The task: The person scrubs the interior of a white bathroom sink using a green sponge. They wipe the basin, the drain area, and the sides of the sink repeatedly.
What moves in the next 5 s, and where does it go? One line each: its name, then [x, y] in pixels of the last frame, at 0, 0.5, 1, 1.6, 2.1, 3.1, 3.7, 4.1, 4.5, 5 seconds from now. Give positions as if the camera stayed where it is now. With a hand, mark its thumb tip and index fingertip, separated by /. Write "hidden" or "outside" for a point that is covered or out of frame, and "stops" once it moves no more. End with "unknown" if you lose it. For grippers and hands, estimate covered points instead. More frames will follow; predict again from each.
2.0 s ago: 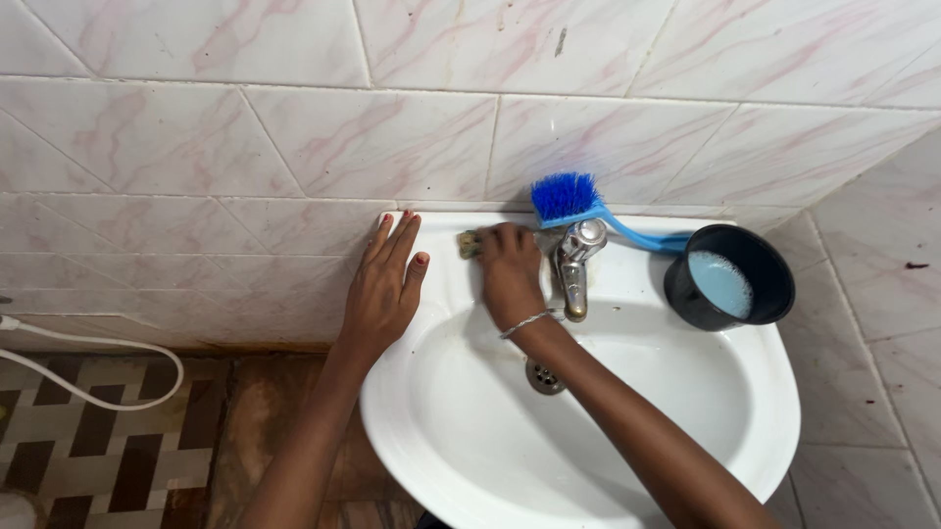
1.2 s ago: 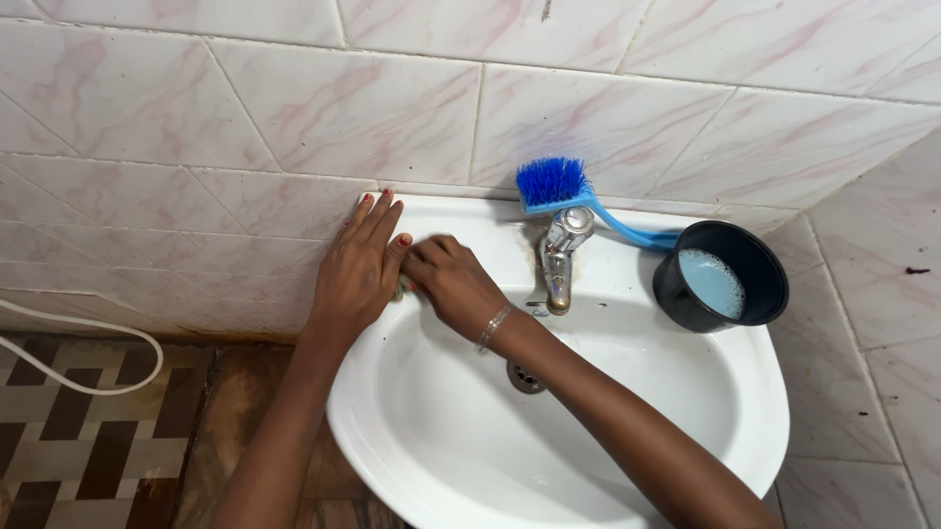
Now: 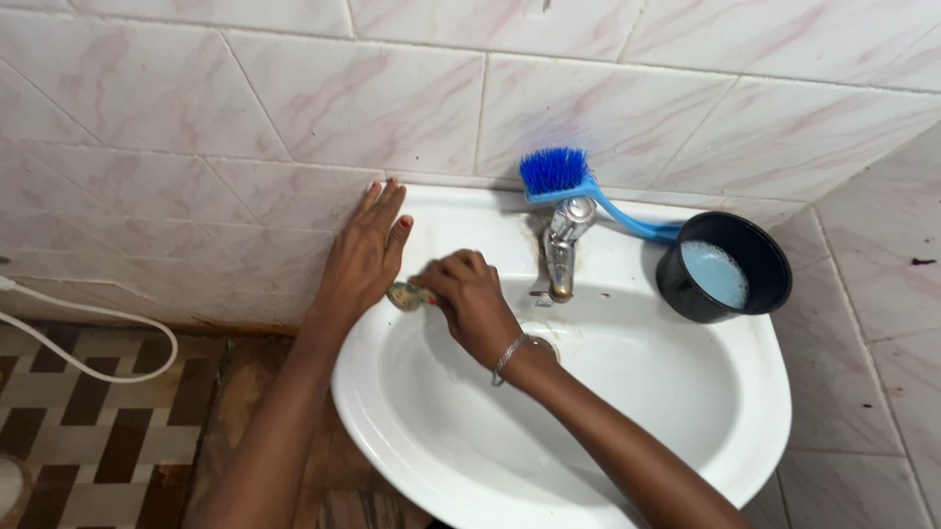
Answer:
green scrubbing sponge: [409, 297] [363, 334] [350, 376] [367, 401] [388, 454] [380, 324] [509, 338] [464, 373] [427, 330] [584, 304]
left hand: [407, 217]/[395, 187] [418, 228]/[400, 185] [422, 232]/[400, 189] [426, 236]/[400, 189] [426, 244]/[404, 196] [408, 229]/[400, 196] [416, 236]/[402, 196] [424, 241]/[407, 200] [424, 241]/[407, 199] [431, 244]/[412, 200]
right hand: [434, 299]/[413, 281] [374, 361]/[356, 341] [373, 393]/[339, 378] [387, 421]/[366, 407] [423, 471]/[391, 460] [389, 341]/[378, 312] [527, 330]/[546, 309] [473, 404]/[463, 365] [415, 341]/[434, 305] [570, 306]/[598, 308]

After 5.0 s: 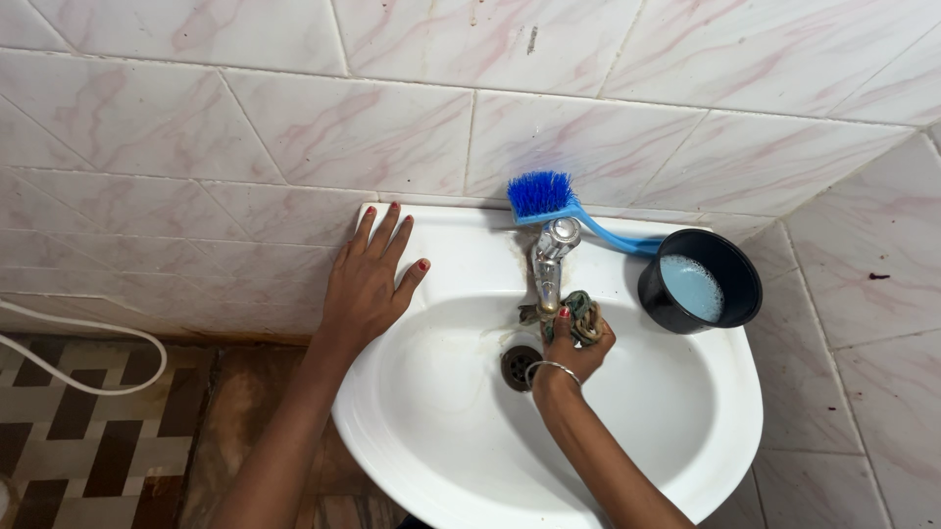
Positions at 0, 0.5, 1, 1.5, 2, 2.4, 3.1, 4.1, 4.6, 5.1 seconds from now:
green scrubbing sponge: [570, 316] [430, 326] [497, 340] [429, 341] [488, 343] [457, 354] [482, 342] [499, 349] [481, 353] [419, 368]
right hand: [558, 318]/[584, 319] [416, 334]/[441, 327] [487, 351]/[512, 338] [416, 344]/[431, 335] [479, 346]/[502, 342] [443, 354]/[463, 340] [468, 344]/[493, 339] [491, 356]/[509, 341] [480, 379]/[483, 342] [413, 387]/[422, 344]

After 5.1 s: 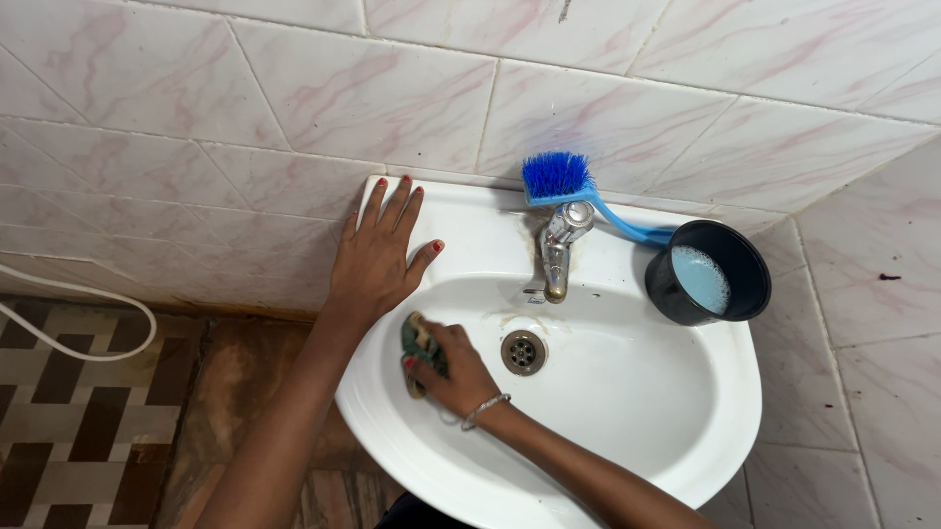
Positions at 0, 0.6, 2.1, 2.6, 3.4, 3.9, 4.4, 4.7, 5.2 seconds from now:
green scrubbing sponge: [421, 350] [435, 339] [465, 400] [481, 325] [443, 386] [509, 325] [452, 396] [519, 375] [462, 449]
right hand: [415, 369]/[424, 326] [434, 365]/[434, 315] [472, 432]/[457, 413] [480, 351]/[469, 319] [456, 403]/[440, 384] [516, 368]/[509, 328] [462, 420]/[450, 398] [531, 409]/[521, 381] [474, 456]/[456, 428]

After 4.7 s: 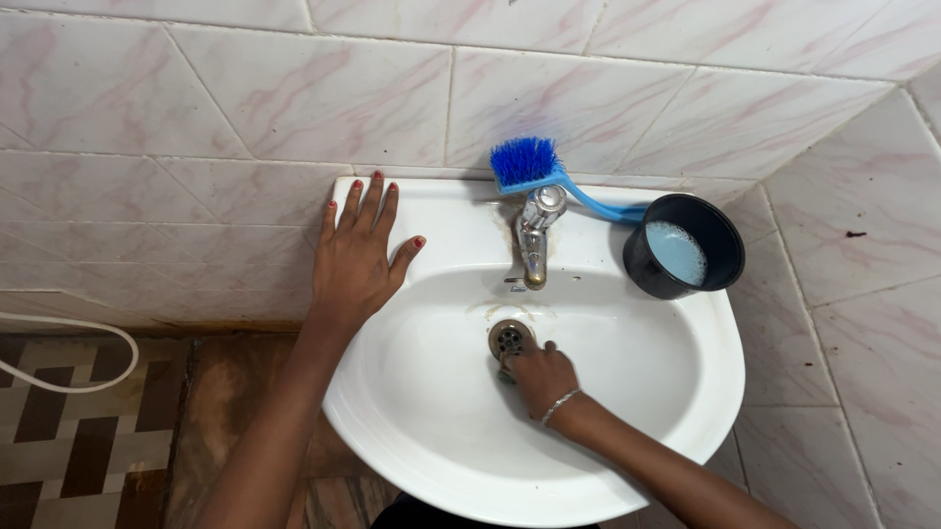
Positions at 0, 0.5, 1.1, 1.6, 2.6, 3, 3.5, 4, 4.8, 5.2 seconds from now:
green scrubbing sponge: [509, 366] [455, 445] [416, 431] [615, 445] [641, 439] [589, 409] [592, 376] [517, 397] [574, 301] [492, 298]
right hand: [523, 399]/[511, 372] [467, 451]/[449, 425] [423, 449]/[413, 412] [638, 479]/[601, 445] [664, 482]/[639, 477] [595, 427]/[575, 421] [603, 391]/[594, 387] [529, 411]/[516, 390] [595, 300]/[596, 299] [487, 303]/[502, 302]

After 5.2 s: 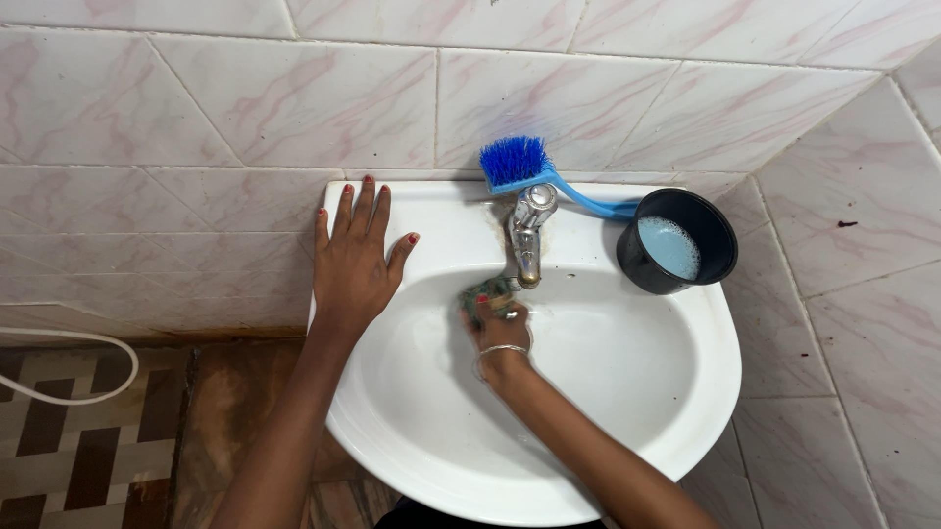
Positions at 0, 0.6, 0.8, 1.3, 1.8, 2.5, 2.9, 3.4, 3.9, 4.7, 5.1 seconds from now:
green scrubbing sponge: [488, 298] [510, 289] [561, 282] [579, 317] [519, 323] [479, 368] [420, 347] [421, 387] [506, 338] [535, 371] [488, 374]
right hand: [484, 304]/[498, 302] [526, 286]/[534, 286] [583, 281]/[577, 283] [596, 314]/[595, 306] [499, 351]/[515, 314] [470, 387]/[465, 366] [416, 344]/[405, 314] [435, 400]/[419, 372] [520, 338]/[509, 321] [533, 395]/[526, 385] [505, 375]/[491, 362]

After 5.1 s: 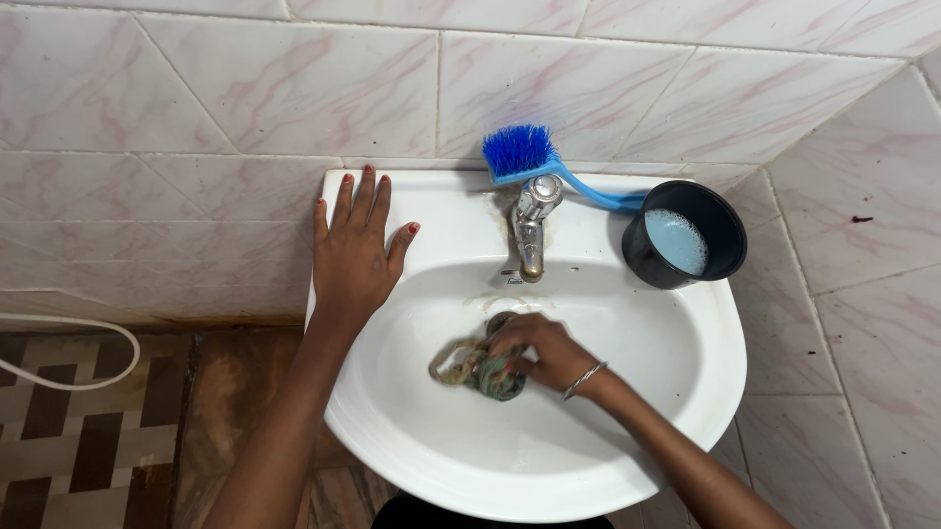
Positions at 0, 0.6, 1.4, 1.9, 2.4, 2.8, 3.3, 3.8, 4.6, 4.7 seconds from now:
green scrubbing sponge: [490, 369] [475, 366] [416, 367] [573, 306] [454, 324] [503, 382] [388, 374] [445, 375] [423, 331] [388, 350]
right hand: [507, 370]/[494, 357] [483, 382]/[476, 360] [430, 397]/[413, 367] [566, 330]/[562, 314] [454, 346]/[446, 319] [511, 406]/[500, 390] [402, 392]/[383, 362] [453, 392]/[443, 347] [422, 348]/[418, 313] [390, 372]/[384, 322]

